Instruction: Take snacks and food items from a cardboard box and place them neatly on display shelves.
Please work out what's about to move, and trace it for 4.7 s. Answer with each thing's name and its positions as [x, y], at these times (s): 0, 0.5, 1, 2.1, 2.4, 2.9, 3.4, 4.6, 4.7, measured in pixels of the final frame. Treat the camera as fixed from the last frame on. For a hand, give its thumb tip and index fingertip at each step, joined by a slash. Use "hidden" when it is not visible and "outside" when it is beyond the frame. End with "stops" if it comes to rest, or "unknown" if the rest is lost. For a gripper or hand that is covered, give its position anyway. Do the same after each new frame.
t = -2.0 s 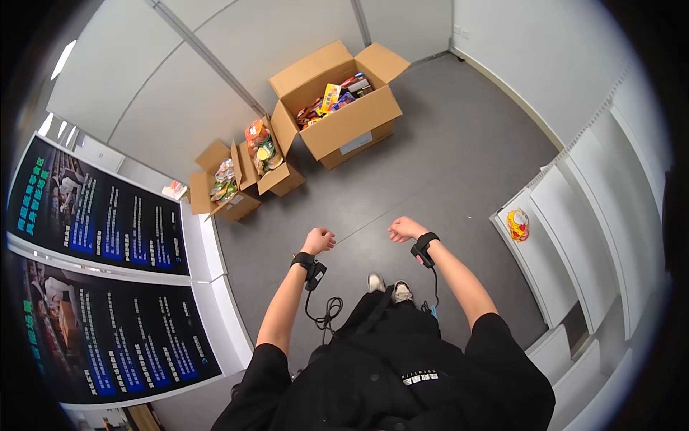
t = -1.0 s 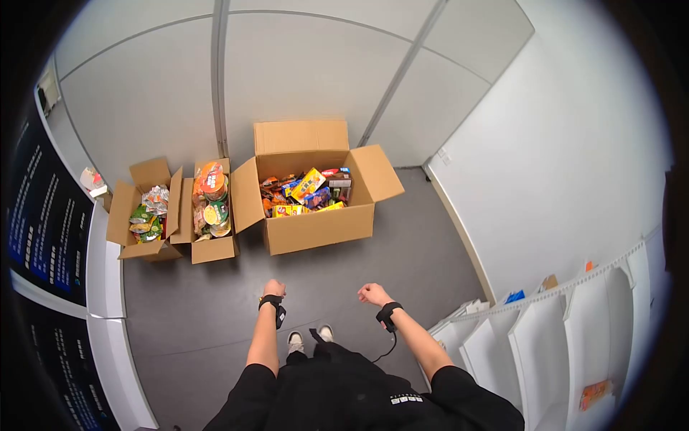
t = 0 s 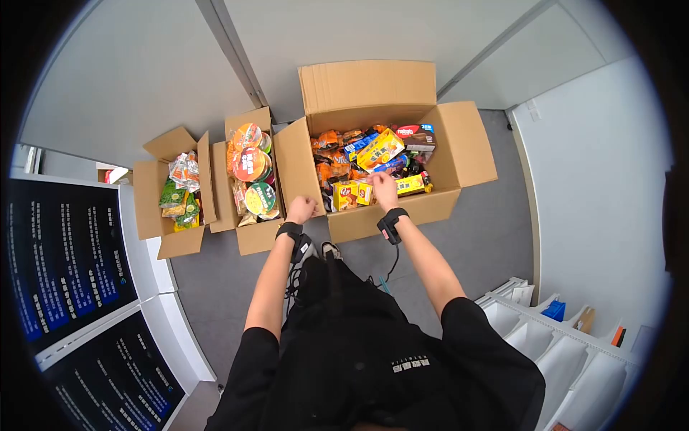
orange snack bag: [329, 139] [329, 139] [329, 139] [328, 140] [331, 143] [342, 132] [372, 167] [451, 392] [451, 408]
left hand: [313, 200]/[315, 205] [325, 143]/[326, 148] [328, 133]/[329, 138] [325, 139]/[322, 139] [334, 129]/[324, 135] [345, 127]/[347, 128] [385, 153]/[379, 157] [458, 421]/[463, 409] outside/[463, 427]
right hand: [376, 175]/[372, 179] [386, 107]/[376, 104] [341, 116]/[340, 116] [333, 137]/[338, 137] [338, 136]/[340, 134] [357, 126]/[361, 127] [390, 162]/[386, 166] [452, 422]/[448, 416] outside

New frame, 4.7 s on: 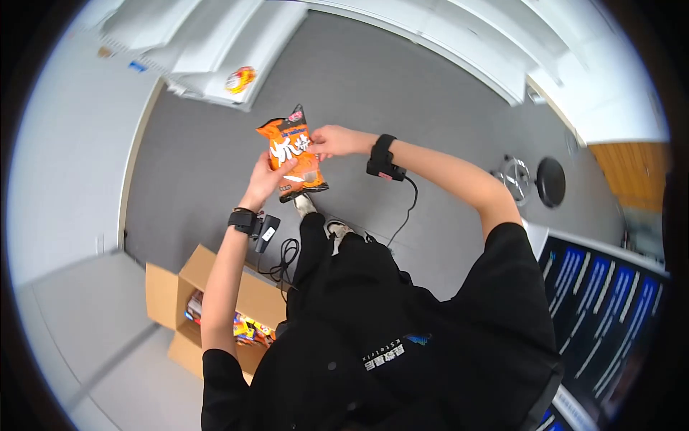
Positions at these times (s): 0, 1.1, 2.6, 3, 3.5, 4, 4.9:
orange snack bag: [294, 155] [215, 397] [466, 168] [546, 57] [557, 36] [561, 36] [562, 43]
left hand: [295, 160]/[284, 153] [214, 405]/[212, 398] [471, 175]/[463, 169] [555, 51]/[548, 52] [562, 28]/[557, 25] [562, 24]/[560, 23] outside
right hand: [307, 148]/[312, 150] [216, 404]/[218, 401] [479, 184]/[480, 179] [557, 61]/[555, 63] [568, 37]/[566, 40] [572, 32]/[571, 33] outside

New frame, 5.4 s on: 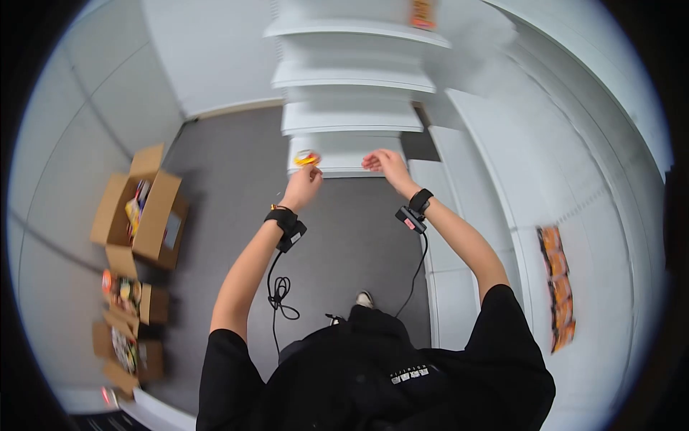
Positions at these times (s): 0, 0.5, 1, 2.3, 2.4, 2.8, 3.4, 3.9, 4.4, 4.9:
orange snack bag: hidden hidden hidden [129, 254] [129, 254] [129, 254] [129, 254] [129, 254] [128, 254] [119, 236]
left hand: [317, 175]/[318, 175] [179, 194]/[181, 194] [133, 200]/[133, 203] [107, 196]/[109, 199] [107, 200]/[108, 203] [107, 203]/[109, 206] [105, 221]/[107, 223] [119, 242]/[122, 246] [127, 255]/[131, 256] [118, 239]/[120, 240]
right hand: [377, 152]/[367, 160] [203, 154]/[203, 155] [167, 148]/[167, 151] [130, 149]/[133, 151] [128, 155]/[132, 158] [120, 173]/[122, 175] [116, 195]/[120, 196] [119, 220]/[123, 220] [125, 229]/[127, 231] [119, 227]/[123, 232]

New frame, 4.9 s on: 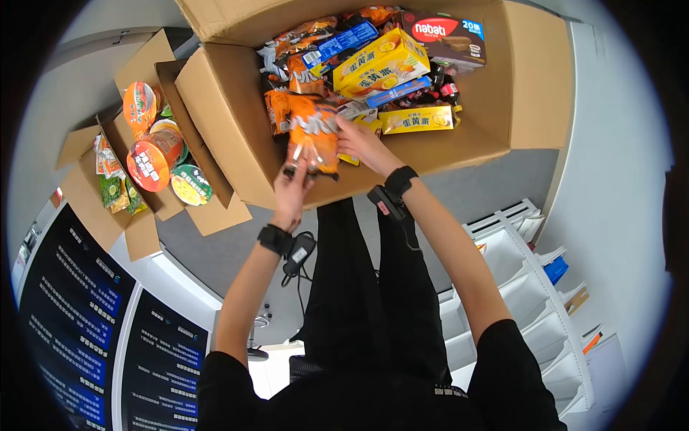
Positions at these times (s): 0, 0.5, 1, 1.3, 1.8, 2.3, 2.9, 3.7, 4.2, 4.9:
orange snack bag: [313, 134] [347, 162] [401, 195] [440, 251] [448, 341] [426, 370] [422, 381] [406, 402] [397, 402] [400, 400]
left hand: [302, 162]/[305, 161] [334, 157]/[325, 150] [400, 195]/[395, 179] [444, 254]/[444, 241] [452, 345]/[454, 335] [432, 369]/[434, 363] [425, 377]/[426, 372] [410, 403]/[410, 399] [401, 402]/[401, 399] [403, 400]/[403, 397]
right hand: [340, 121]/[333, 131] [357, 153]/[359, 145] [417, 197]/[413, 188] [451, 256]/[448, 246] [451, 347]/[449, 340] [426, 378]/[424, 371] [420, 388]/[418, 384] [403, 404]/[398, 402] [394, 404]/[391, 402] [397, 402]/[394, 401]

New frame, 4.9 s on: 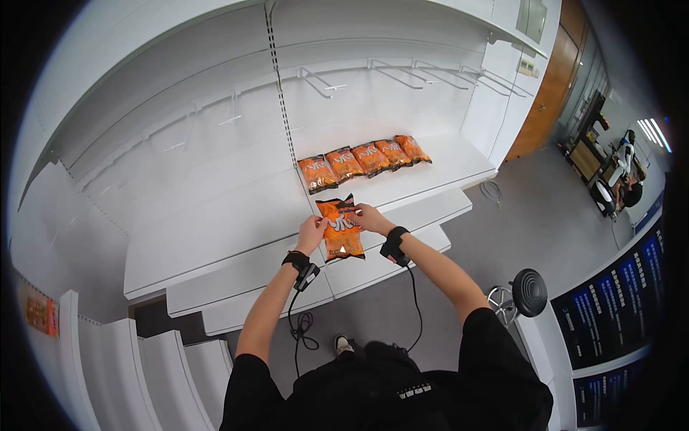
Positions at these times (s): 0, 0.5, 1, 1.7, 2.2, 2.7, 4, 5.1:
orange snack bag: [340, 228] [331, 196] [343, 192] [342, 157] [343, 152] [346, 159] hidden hidden
left hand: [327, 220]/[323, 224] [324, 189]/[317, 197] [343, 194]/[340, 196] [341, 177]/[334, 173] [330, 170]/[326, 167] [305, 202]/[300, 202] outside outside
right hand: [350, 216]/[354, 213] [332, 185]/[334, 181] [341, 187]/[345, 188] [348, 173]/[349, 162] [354, 165]/[352, 157] [324, 187]/[320, 185] outside outside

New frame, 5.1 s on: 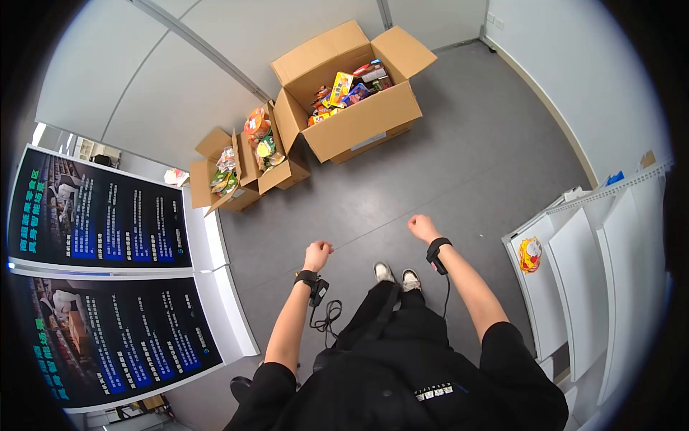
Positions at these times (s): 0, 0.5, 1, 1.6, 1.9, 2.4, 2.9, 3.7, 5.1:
orange snack bag: hidden [310, 124] [310, 124] [310, 124] [310, 124] [310, 124] [310, 122] [308, 96] [312, 118]
left hand: [325, 245]/[329, 246] [308, 189]/[314, 191] [291, 156]/[294, 159] [276, 120]/[279, 123] [278, 107]/[281, 110] [292, 95]/[294, 98] [309, 106]/[308, 114] [303, 95]/[303, 95] [306, 106]/[308, 108]
right hand: [410, 224]/[410, 224] [383, 163]/[384, 165] [354, 126]/[356, 129] [324, 93]/[326, 96] [318, 90]/[321, 93] [319, 84]/[321, 87] [313, 95]/[314, 97] [313, 99]/[313, 102] [311, 107]/[317, 108]

